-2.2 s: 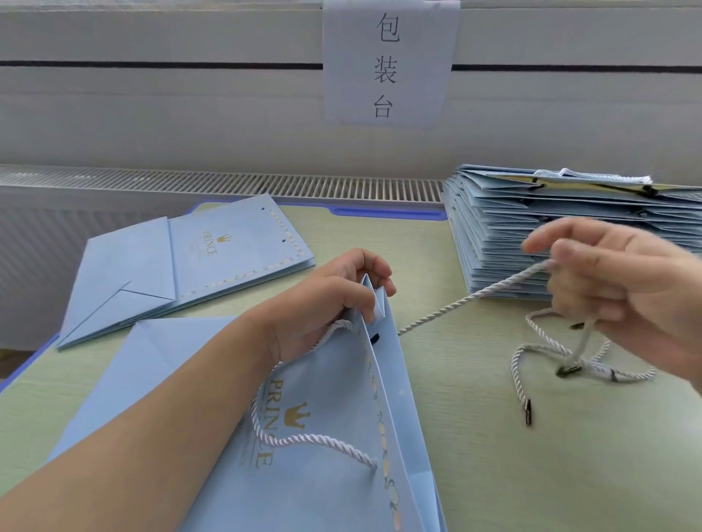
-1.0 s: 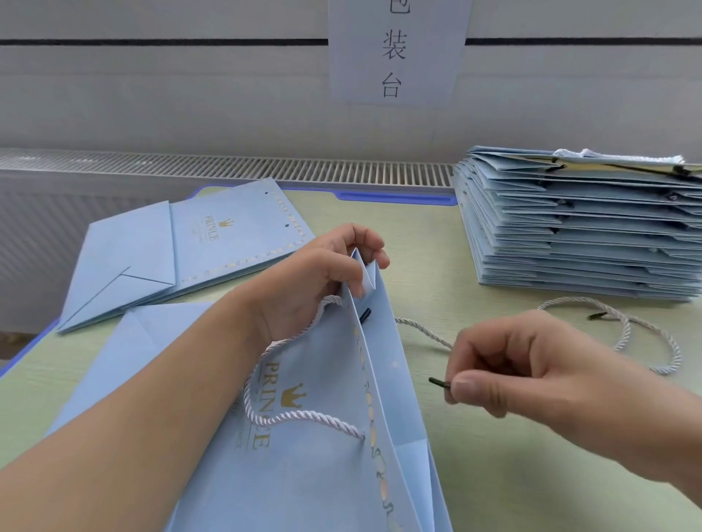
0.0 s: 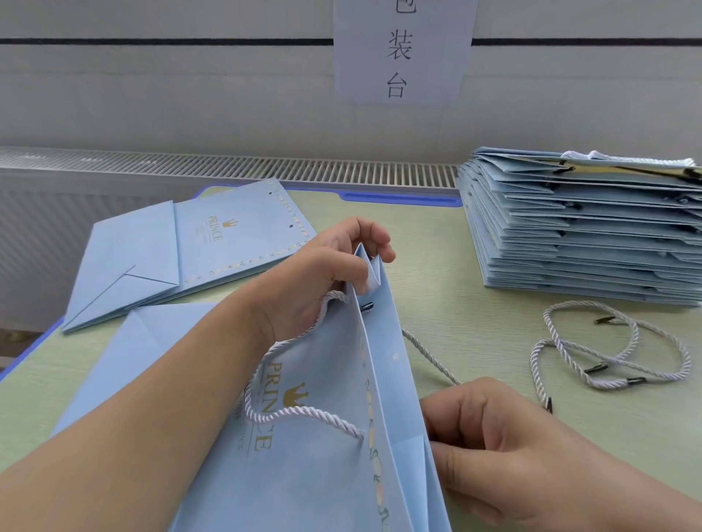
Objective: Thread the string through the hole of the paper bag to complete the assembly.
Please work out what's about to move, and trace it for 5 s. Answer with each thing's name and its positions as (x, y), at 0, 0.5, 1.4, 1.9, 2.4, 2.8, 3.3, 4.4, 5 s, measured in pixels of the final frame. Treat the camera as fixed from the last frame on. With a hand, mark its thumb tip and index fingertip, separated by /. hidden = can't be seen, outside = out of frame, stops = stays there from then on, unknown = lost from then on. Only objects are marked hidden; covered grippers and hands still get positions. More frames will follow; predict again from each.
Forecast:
light blue paper bag: (265, 419) (265, 417) (260, 417) (257, 419) (263, 416) (264, 419) (266, 384) hidden outside
white twisted cord with black tips: (450, 376) (440, 377) (412, 342) (403, 345) (483, 402) (512, 373) (484, 418) hidden hidden
left hand: (357, 294)/(391, 254) (362, 298)/(395, 258) (364, 299)/(390, 261) (360, 295)/(389, 260) (358, 300)/(389, 261) (414, 269)/(398, 263) (421, 209)/(410, 187) (440, 24)/(470, 182) (571, 14)/(576, 28)
right hand: (370, 444)/(354, 457) (438, 446)/(408, 375) (401, 429)/(402, 438) (387, 399)/(402, 417) (471, 388)/(481, 411) (476, 344)/(488, 359) (417, 322)/(376, 329) outside outside

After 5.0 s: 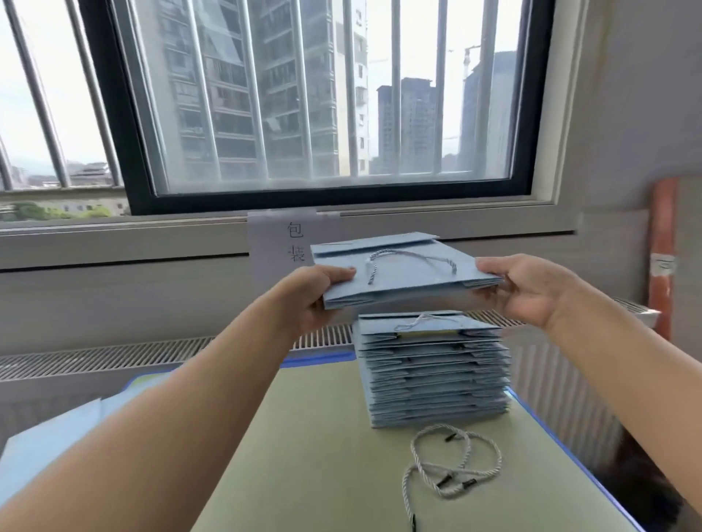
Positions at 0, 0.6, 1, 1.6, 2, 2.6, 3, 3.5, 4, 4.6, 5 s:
light blue paper bag: (400, 270) (418, 319) (417, 320) (411, 333) (412, 324) stops
light blue paper bag: (93, 428) (93, 428) (93, 428) (93, 428) (93, 428) (122, 443) (143, 455) (215, 509) outside outside outside
white twisted cord with black tips: (433, 468) (433, 468) (433, 468) (433, 468) (433, 468) (433, 468) (433, 468) (433, 468) (433, 468) (432, 475) (426, 503)
left hand: (357, 277)/(360, 284) (371, 325)/(370, 322) (408, 311)/(399, 329) (408, 356)/(401, 353) (400, 324)/(387, 316) (210, 434)/(183, 413) (227, 431)/(203, 426) (272, 471)/(274, 459) (338, 456)/(301, 449) (314, 450)/(298, 457) (294, 452)/(284, 454)
right hand: (470, 266)/(459, 265) (478, 320)/(478, 314) (460, 315)/(442, 324) (445, 343)/(444, 342) (444, 322)/(446, 328) (306, 378)/(320, 399) (275, 413)/(272, 412) (304, 474)/(300, 451) outside/(295, 522) (389, 498)/(388, 504) (335, 447)/(320, 452)

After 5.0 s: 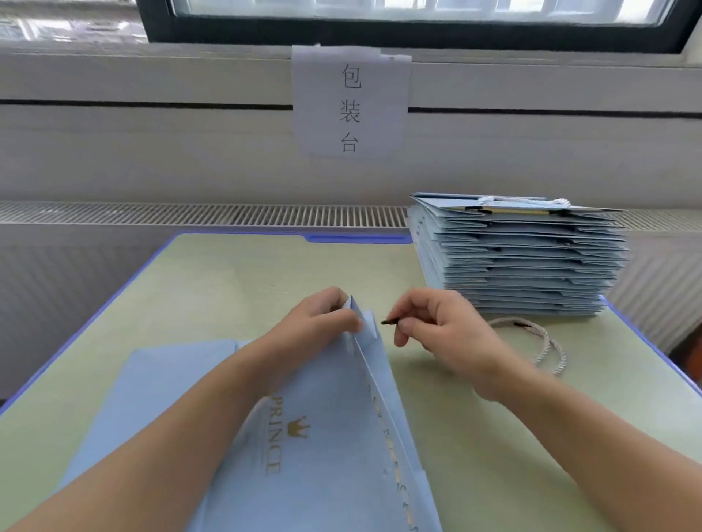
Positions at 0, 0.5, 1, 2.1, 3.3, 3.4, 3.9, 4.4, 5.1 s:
light blue paper bag: (263, 439) (263, 436) (264, 432) (263, 431) (262, 436) (261, 437) (261, 432) (264, 430) (256, 413)
white twisted cord with black tips: (483, 389) (417, 355) (511, 388) (392, 371) (410, 367) (405, 354) (438, 329) (528, 261) (389, 363)
left hand: (360, 323)/(346, 324) (342, 331)/(349, 323) (341, 332)/(349, 323) (337, 331)/(361, 317) (351, 334)/(369, 321) (348, 330)/(366, 319) (342, 330)/(357, 311) (343, 331)/(357, 313) (312, 317)/(331, 293)
right hand: (401, 325)/(386, 327) (393, 351)/(385, 355) (375, 346)/(369, 357) (361, 346)/(365, 337) (358, 344)/(348, 353) (356, 342)/(346, 336) (426, 325)/(419, 325) (647, 78)/(624, 72) (385, 385)/(371, 403)

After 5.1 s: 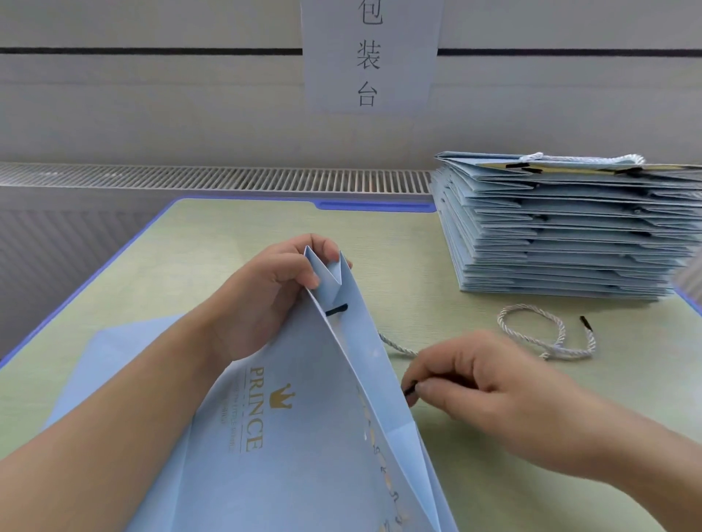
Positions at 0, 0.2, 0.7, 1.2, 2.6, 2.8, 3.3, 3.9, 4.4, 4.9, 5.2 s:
white twisted cord with black tips: (406, 352) (410, 352) (401, 356) (392, 376) (393, 375) (389, 370) (379, 344) (372, 356) (441, 459) (417, 413) (386, 401)
left hand: (314, 296)/(339, 268) (311, 289)/(336, 265) (309, 288)/(330, 258) (304, 285)/(324, 254) (302, 285)/(322, 254) (302, 283)/(322, 255) (306, 295)/(335, 263) (307, 297)/(334, 255) (317, 306)/(344, 269) (326, 307)/(352, 274) (327, 300)/(351, 269)
right hand: (400, 381)/(382, 401) (389, 401)/(383, 424) (404, 408)/(421, 421) (383, 470)/(344, 440) (383, 413)/(377, 430) (375, 416)/(365, 433) (366, 422)/(356, 400) (359, 430)/(349, 431) (396, 448)/(349, 375) (351, 426)/(356, 418) (383, 373)/(382, 375)

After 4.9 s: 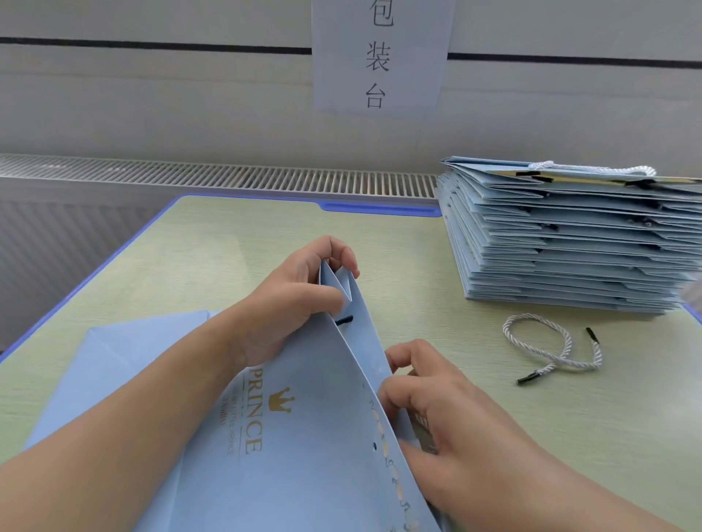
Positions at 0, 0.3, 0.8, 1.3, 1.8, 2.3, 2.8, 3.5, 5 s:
light blue paper bag: (244, 411) (241, 409) (244, 415) (248, 419) (251, 427) (176, 320) outside (269, 434) (238, 431)
white twisted cord with black tips: (422, 422) (394, 412) (400, 404) (474, 320) (512, 360) (508, 349) (493, 317) (428, 374) (348, 384)
white twisted cord with black tips: (553, 343) (553, 343) (553, 343) (553, 343) (553, 343) (553, 343) hidden hidden (430, 339)
left hand: (332, 311)/(358, 279) (333, 305)/(357, 273) (332, 305)/(358, 265) (339, 311)/(362, 267) (386, 291)/(385, 287) (365, 18)/outside (666, 486)/outside (458, 365)/(420, 248) (371, 323)/(402, 285)
right hand: (355, 434)/(360, 426) (391, 383)/(390, 385) (394, 372)/(346, 289) (471, 304)/(420, 281) (467, 300)/(450, 297) (515, 191)/(449, 291) (436, 292)/(428, 277) (426, 285)/(391, 293) (387, 336)/(372, 349)

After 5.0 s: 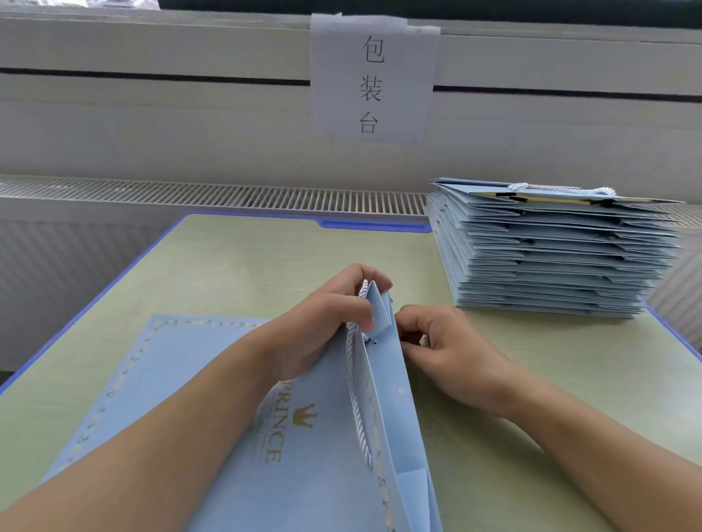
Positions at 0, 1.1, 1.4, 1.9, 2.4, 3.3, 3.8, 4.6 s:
light blue paper bag: (252, 428) (252, 428) (254, 428) (252, 425) (252, 425) (242, 418) (237, 410) (234, 403)
white twisted cord with black tips: (351, 384) (349, 387) (349, 386) (342, 381) (342, 380) (329, 368) (318, 356) (313, 350)
white twisted cord with black tips: (423, 341) (417, 350) (431, 347) (414, 342) (431, 351) (529, 227) (466, 367) (417, 339)
left hand: (371, 327)/(398, 294) (369, 331)/(397, 300) (371, 330)/(397, 300) (361, 321)/(390, 288) (358, 322)/(388, 286) (350, 314)/(371, 281) (335, 300)/(356, 268) (326, 294)/(348, 260)
right hand: (385, 341)/(372, 352) (362, 345)/(361, 354) (375, 331)/(367, 328) (397, 351)/(379, 300) (422, 340)/(424, 362) (595, 250)/(570, 206) (498, 287)/(465, 294) (385, 401)/(398, 419)

